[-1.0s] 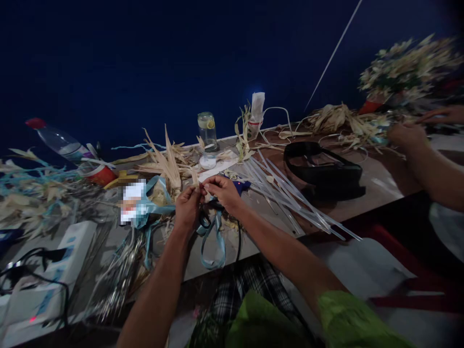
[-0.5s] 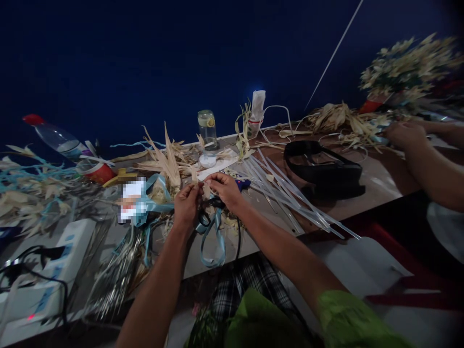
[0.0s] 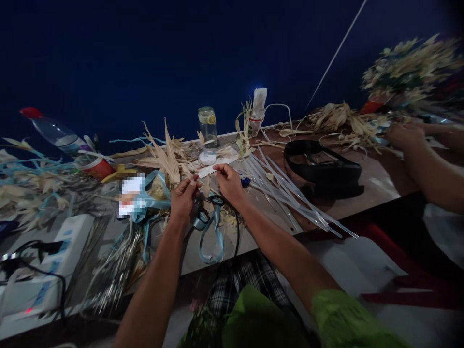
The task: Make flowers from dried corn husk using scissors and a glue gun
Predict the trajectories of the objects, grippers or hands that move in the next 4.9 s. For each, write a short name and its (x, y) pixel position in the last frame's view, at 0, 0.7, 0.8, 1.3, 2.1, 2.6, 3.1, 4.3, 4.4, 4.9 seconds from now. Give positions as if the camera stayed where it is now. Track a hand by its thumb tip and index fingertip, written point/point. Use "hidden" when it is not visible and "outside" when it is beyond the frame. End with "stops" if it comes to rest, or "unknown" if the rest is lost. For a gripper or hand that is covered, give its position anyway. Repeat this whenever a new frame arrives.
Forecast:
dried corn husk strip: (204, 176) (197, 182) (196, 182) (202, 181) (209, 178) (188, 171) (192, 168) (204, 180) (202, 179) (198, 175)
black-handled scissors: (207, 206) (207, 206) (207, 206) (207, 206) (207, 206) (207, 206) (207, 206) (199, 194) (196, 194) (192, 194)
left hand: (197, 182)/(198, 178) (196, 182)/(199, 183) (196, 182)/(199, 182) (195, 182)/(197, 182) (205, 186)/(203, 185) (184, 178)/(182, 186) (186, 178)/(185, 189) (197, 182)/(198, 188) (195, 181)/(196, 188) (192, 180)/(192, 189)
right hand: (216, 173)/(213, 169) (205, 192)/(206, 191) (206, 191)/(207, 190) (210, 181)/(209, 182) (215, 170)/(218, 166) (201, 197)/(201, 196) (209, 205)/(210, 200) (205, 183)/(207, 185) (207, 175)/(206, 183) (206, 184)/(196, 191)

